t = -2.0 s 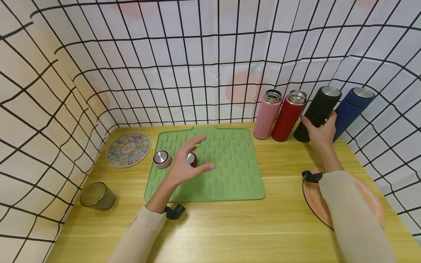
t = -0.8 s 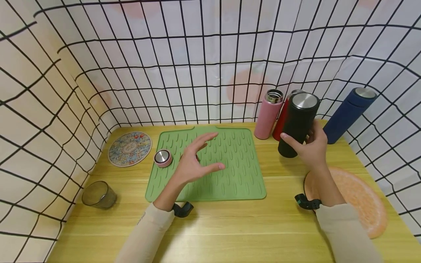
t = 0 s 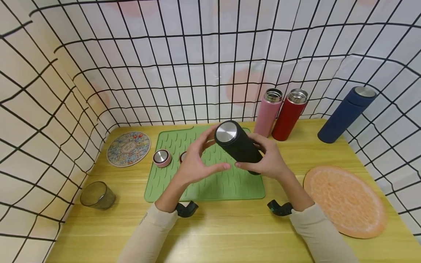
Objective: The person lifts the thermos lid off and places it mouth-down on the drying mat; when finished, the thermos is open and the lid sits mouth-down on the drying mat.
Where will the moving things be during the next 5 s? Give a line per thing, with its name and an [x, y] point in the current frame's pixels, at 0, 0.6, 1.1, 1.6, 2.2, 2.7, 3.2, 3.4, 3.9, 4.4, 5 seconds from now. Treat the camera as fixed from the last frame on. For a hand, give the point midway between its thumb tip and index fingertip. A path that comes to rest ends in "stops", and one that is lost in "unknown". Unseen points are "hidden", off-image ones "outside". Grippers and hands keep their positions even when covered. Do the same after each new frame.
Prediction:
black thermos body: [245, 151] [237, 158] [237, 164] [236, 159] [237, 152] [241, 160] [240, 151] [239, 149] [244, 157] [243, 150] [246, 150]
black thermos lid: [228, 134] [214, 142] [213, 149] [212, 144] [208, 140] [210, 153] [210, 141] [207, 137] [212, 150] [211, 144] [213, 144]
left hand: [227, 143] [223, 139] [220, 146] [220, 142] [217, 137] [218, 151] [218, 137] [214, 132] [219, 150] [220, 142] [219, 141]
right hand: [241, 149] [232, 156] [233, 162] [232, 157] [232, 152] [236, 158] [235, 152] [232, 149] [240, 156] [239, 152] [241, 152]

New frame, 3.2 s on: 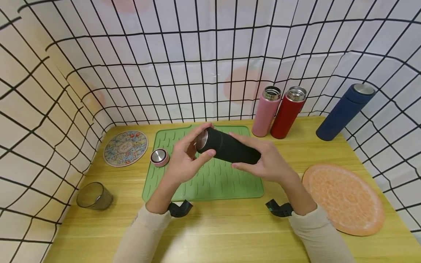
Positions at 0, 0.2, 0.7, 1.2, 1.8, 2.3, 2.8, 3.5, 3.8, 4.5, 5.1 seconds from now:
black thermos lid: [208, 141] [205, 137] [211, 150] [209, 144] [212, 144] [213, 148] stops
left hand: [216, 137] [212, 132] [218, 150] [218, 142] [218, 141] [216, 146] [213, 151] [213, 152] [212, 145] stops

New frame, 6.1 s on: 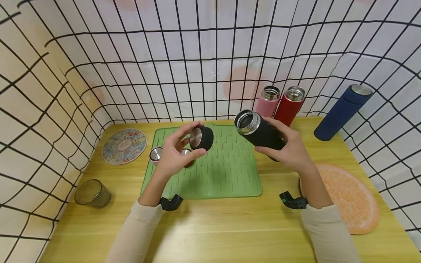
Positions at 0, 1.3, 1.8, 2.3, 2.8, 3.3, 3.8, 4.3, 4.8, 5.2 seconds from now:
black thermos body: [261, 134] [315, 112] [314, 110] [309, 112] stops
black thermos lid: [202, 137] [205, 148] [208, 154] [210, 157] stops
left hand: [206, 137] [211, 145] [214, 152] [216, 154] [217, 156] [217, 152] [218, 151] [221, 151] [225, 150] [230, 151]
right hand: [262, 134] [318, 109] [318, 105] [314, 107] [315, 106] [321, 107] [326, 111] [344, 112] [351, 111] [347, 109]

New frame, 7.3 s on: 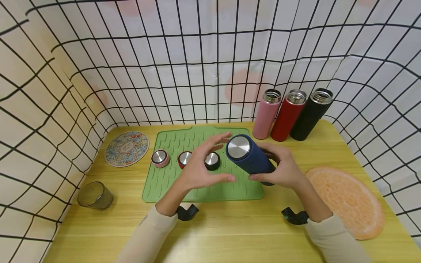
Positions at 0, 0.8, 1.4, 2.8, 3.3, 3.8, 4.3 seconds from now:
blue thermos body: [256, 162] [242, 167] [243, 164] [241, 163] [241, 161] [239, 157] [241, 155]
blue thermos lid: [239, 148] [217, 156] [219, 153] [216, 154] [215, 150] [211, 148] [214, 146]
left hand: [235, 153] [227, 155] [226, 152] [221, 152] [220, 149] [218, 145] [216, 144]
right hand: [254, 161] [238, 165] [238, 163] [236, 162] [236, 160] [234, 158] [237, 155]

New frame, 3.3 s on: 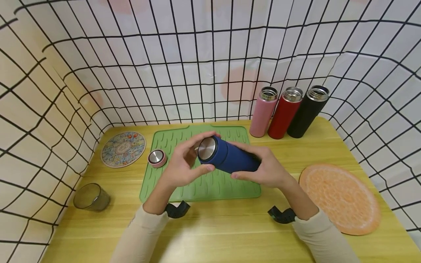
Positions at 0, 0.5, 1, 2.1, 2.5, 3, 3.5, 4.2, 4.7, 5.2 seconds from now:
blue thermos body: [237, 160] [236, 156] [239, 154] [242, 157] [242, 155] [242, 156] [242, 156] [241, 158] [242, 155] [243, 153]

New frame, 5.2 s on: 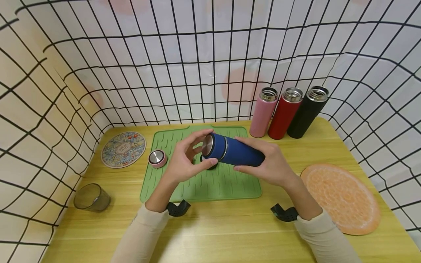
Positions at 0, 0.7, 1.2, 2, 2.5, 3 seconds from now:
blue thermos body: [243, 153] [253, 142] [295, 128] [336, 115] [332, 112] [330, 112]
blue thermos lid: [214, 146] [211, 142] [213, 142] [230, 155] [235, 159] [238, 159]
left hand: [217, 144] [215, 140] [218, 141] [236, 153] [240, 157] [242, 157]
right hand: [238, 154] [253, 142] [293, 125] [344, 107] [341, 103] [338, 103]

